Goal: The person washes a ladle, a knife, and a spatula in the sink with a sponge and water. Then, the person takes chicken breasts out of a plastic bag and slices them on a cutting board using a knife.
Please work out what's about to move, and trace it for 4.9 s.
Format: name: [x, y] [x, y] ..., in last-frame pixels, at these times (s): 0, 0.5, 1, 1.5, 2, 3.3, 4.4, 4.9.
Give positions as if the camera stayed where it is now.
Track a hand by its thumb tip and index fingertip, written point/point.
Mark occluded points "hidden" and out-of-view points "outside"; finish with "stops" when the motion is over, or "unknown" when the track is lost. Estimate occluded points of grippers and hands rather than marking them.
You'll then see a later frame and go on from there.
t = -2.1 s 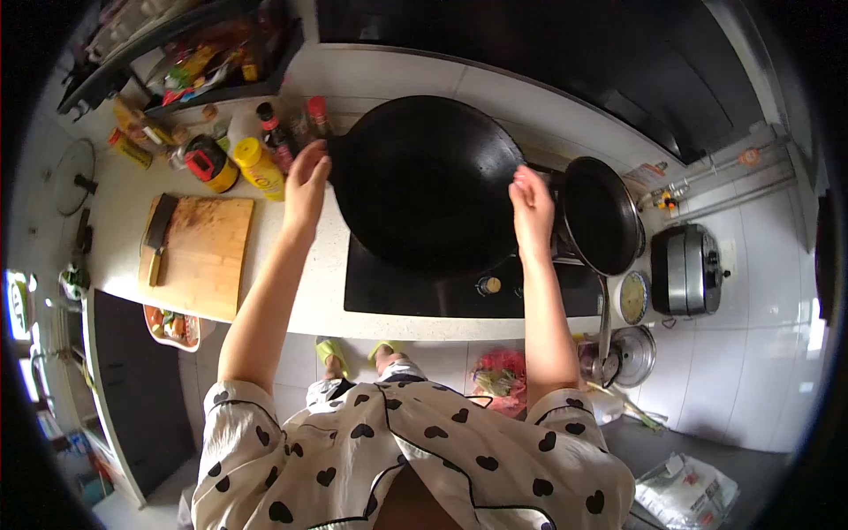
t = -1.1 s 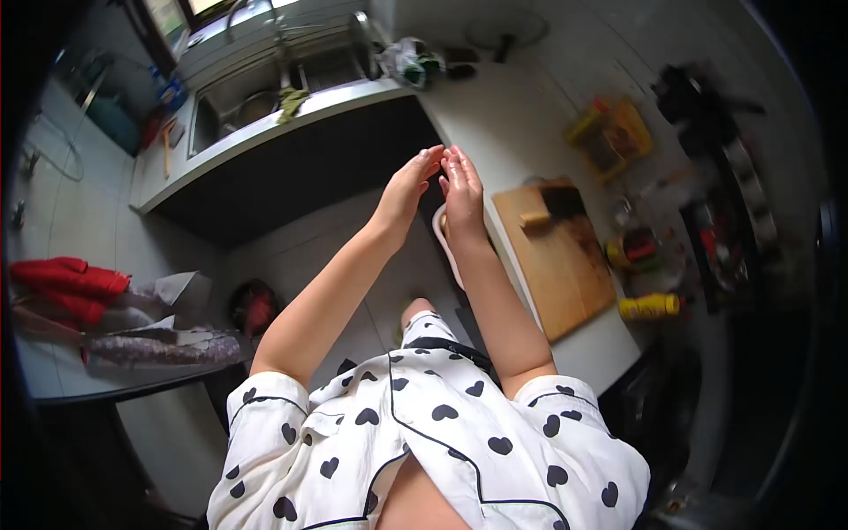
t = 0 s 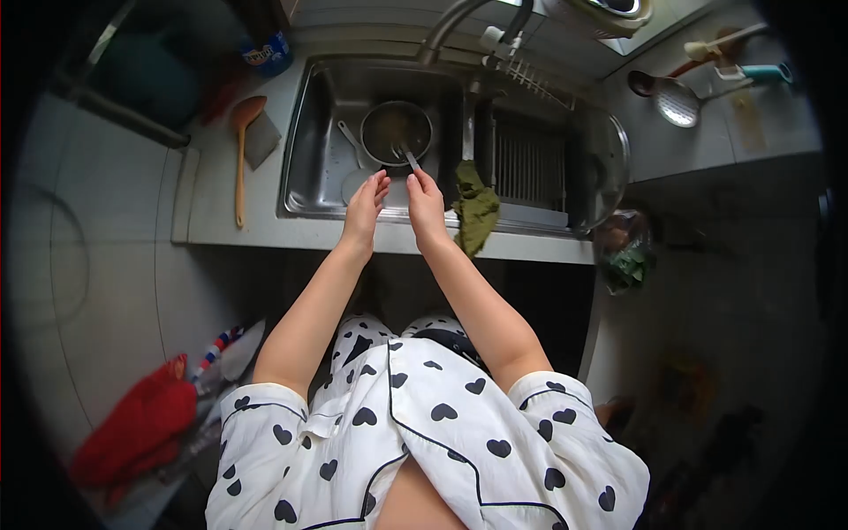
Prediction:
steel ladle with wooden handle: [411, 159] [410, 155] [400, 148] [400, 148] [400, 148] [396, 146] [397, 142] [390, 139]
gray scouring sponge cloth: [261, 138] [261, 138] [261, 138] [265, 135] [358, 138] [375, 124] [386, 125] [389, 124]
left hand: [370, 177]/[383, 173] [354, 152]/[355, 149] [333, 141]/[336, 136] [273, 146]/[259, 130] [354, 150]/[354, 139] [380, 126]/[361, 121] [381, 120]/[393, 123] [387, 118]/[394, 125]
right hand: [411, 175]/[413, 170] [407, 174]/[419, 167] [341, 140]/[349, 126] [277, 136]/[276, 128] [360, 128]/[361, 124] [402, 169]/[402, 165] [401, 161]/[396, 157] [388, 154]/[387, 158]

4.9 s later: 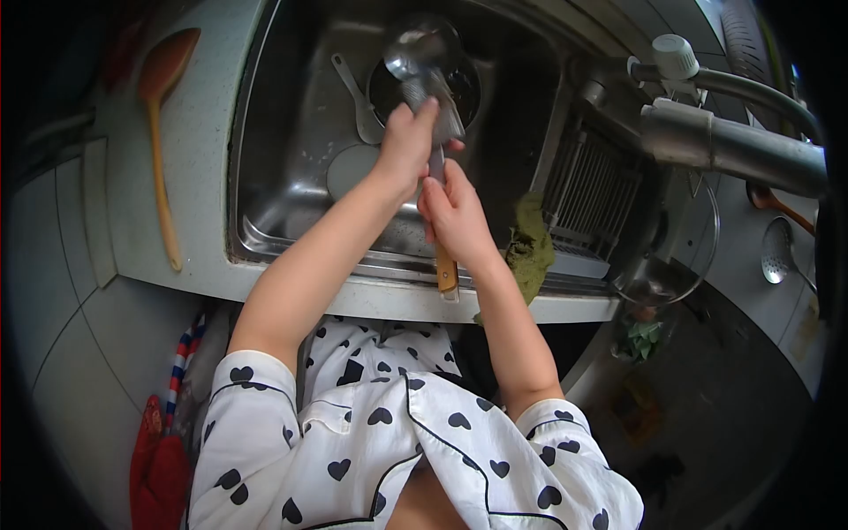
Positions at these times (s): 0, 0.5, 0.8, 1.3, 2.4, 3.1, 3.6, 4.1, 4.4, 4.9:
steel ladle with wooden handle: [435, 152] [452, 177] [460, 165] [440, 160] [431, 141] [446, 200] [449, 211] [484, 225] [477, 243] [473, 256]
gray scouring sponge cloth: [432, 106] [396, 70] [433, 102] [408, 88] [429, 124] [416, 94] [423, 99] [431, 104] [383, 84] [386, 89]
left hand: [433, 100]/[441, 113] [395, 75]/[397, 55] [418, 92]/[442, 93] [407, 78]/[424, 87] [431, 125]/[439, 144] [429, 95]/[442, 123] [415, 83]/[438, 103] [456, 101]/[428, 82] [384, 70]/[407, 85] [390, 67]/[410, 90]
right hand: [426, 181]/[421, 183] [461, 224]/[452, 220] [474, 209]/[482, 207] [442, 201]/[431, 201] [430, 215]/[445, 190] [444, 267]/[464, 243] [442, 287]/[466, 266] [506, 312]/[519, 288] [506, 329]/[519, 313] [521, 332]/[528, 320]

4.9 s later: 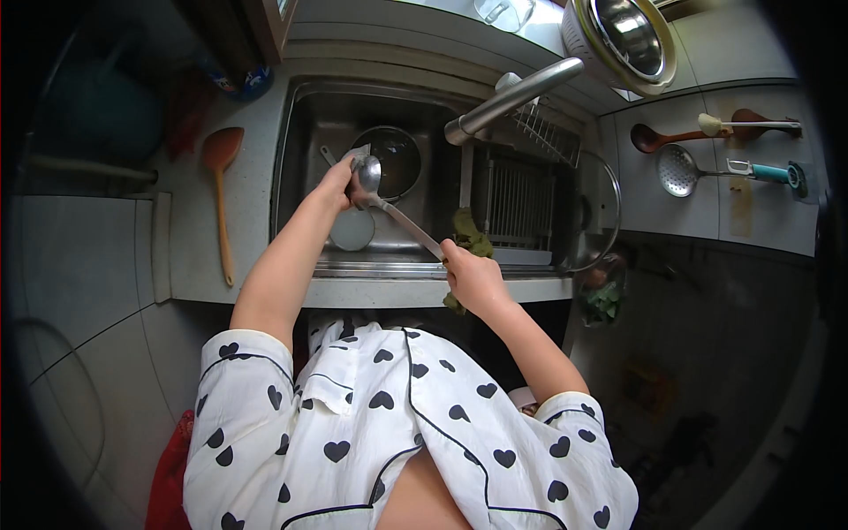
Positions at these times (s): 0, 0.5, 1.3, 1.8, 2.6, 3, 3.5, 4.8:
steel ladle with wooden handle: [409, 225] [394, 209] [423, 208] [400, 197] [397, 199] [415, 208] stops
gray scouring sponge cloth: [358, 160] [359, 158] [389, 165] [368, 166] [380, 166] [403, 183] [402, 173] [380, 159]
left hand: [358, 148]/[370, 159] [372, 161]/[382, 169] [368, 162]/[377, 155] [373, 161]/[384, 162] [384, 157]/[392, 171] [410, 181]/[416, 196] [409, 171]/[417, 182] [393, 158]/[398, 172]
right hand: [453, 269]/[452, 257] [416, 259]/[414, 228] [482, 254]/[448, 225] [430, 251]/[415, 219] [408, 245]/[407, 212] [424, 208]/[419, 217] [428, 211]/[418, 221] [431, 224]/[421, 238]

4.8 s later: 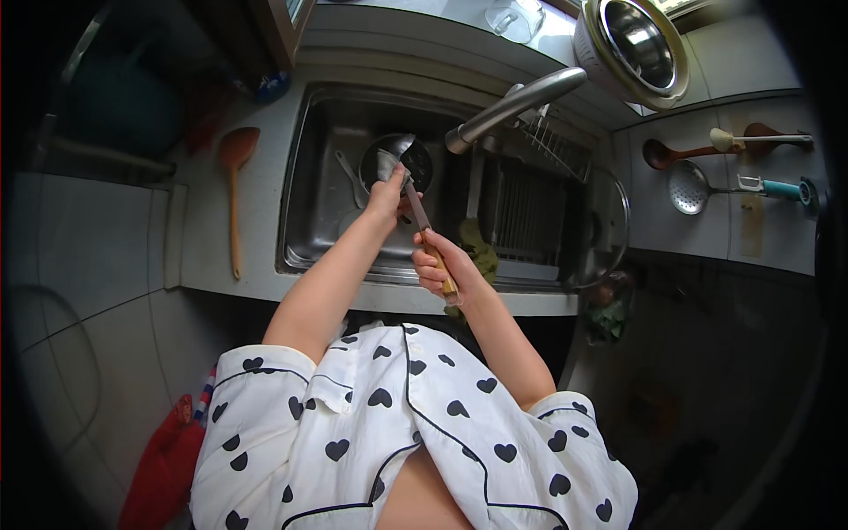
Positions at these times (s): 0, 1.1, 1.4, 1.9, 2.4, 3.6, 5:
steel ladle with wooden handle: [416, 209] [447, 165] [448, 161] [450, 156] [438, 157] [416, 165] [459, 227]
left hand: [401, 165]/[405, 179] [446, 149]/[454, 156] [449, 142]/[457, 152] [454, 132]/[457, 141] [444, 140]/[442, 149] [413, 149]/[425, 154] [401, 158]/[401, 157]
right hand: [431, 231]/[420, 244] [492, 154]/[465, 177] [530, 146]/[502, 149] [507, 150]/[511, 157] [504, 152]/[507, 159] [416, 150]/[411, 142] [469, 245]/[456, 220]

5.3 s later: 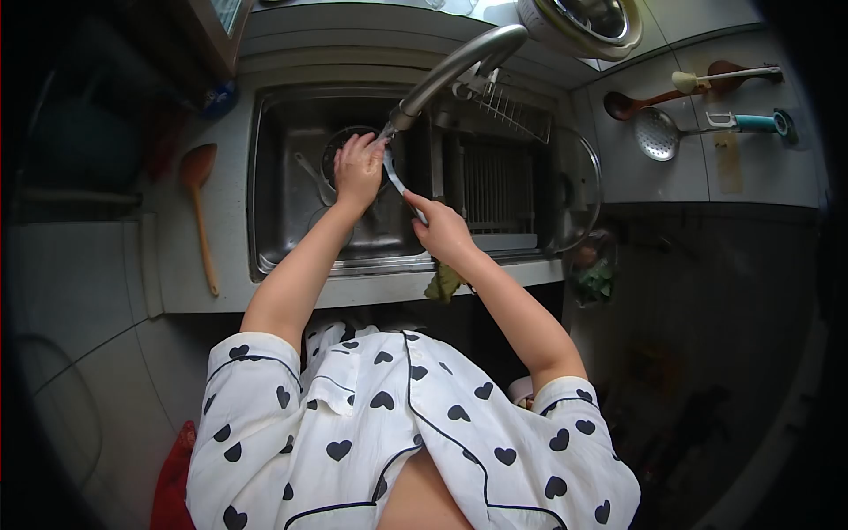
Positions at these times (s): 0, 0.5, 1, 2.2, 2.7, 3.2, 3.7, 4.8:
steel ladle with wooden handle: [403, 192] [403, 192] [383, 198] [408, 206] [429, 202] [420, 218] [401, 208] [406, 198]
left hand: [380, 148]/[379, 138] [396, 148]/[398, 139] [359, 132]/[370, 141] [382, 156]/[378, 158] [403, 147]/[396, 135] [373, 144]/[376, 147] [371, 146]/[371, 152] [370, 132]/[371, 129]
right hand: [418, 220]/[408, 192] [430, 223]/[410, 198] [383, 213]/[380, 184] [413, 220]/[399, 207] [439, 218]/[421, 209] [428, 228]/[415, 222] [401, 218]/[391, 207] [425, 227]/[419, 198]

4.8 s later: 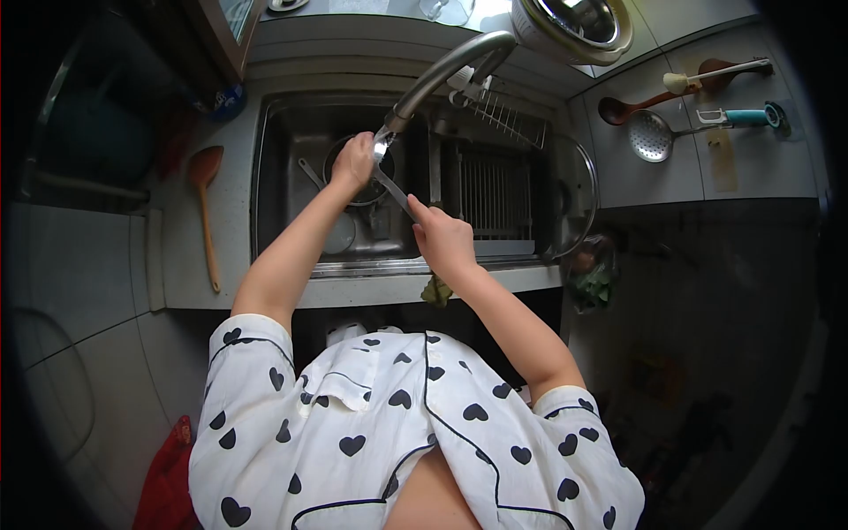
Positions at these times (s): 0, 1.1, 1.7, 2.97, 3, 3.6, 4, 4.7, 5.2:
steel ladle with wooden handle: [401, 199] [375, 154] [382, 167] [407, 191] [407, 191] [412, 191] [390, 183] [364, 157] [385, 166]
left hand: [369, 138]/[371, 135] [374, 131]/[385, 134] [355, 132]/[376, 138] [385, 155]/[379, 155] [385, 153]/[378, 154] [370, 133]/[375, 144] [360, 134]/[365, 143] [347, 130]/[366, 136] [366, 131]/[390, 139]
right hand: [419, 227]/[414, 199] [372, 142]/[370, 155] [377, 167]/[373, 177] [422, 210]/[421, 201] [424, 211]/[421, 199] [430, 209]/[421, 188] [394, 188]/[382, 196] [349, 136]/[354, 150] [371, 151]/[377, 166]

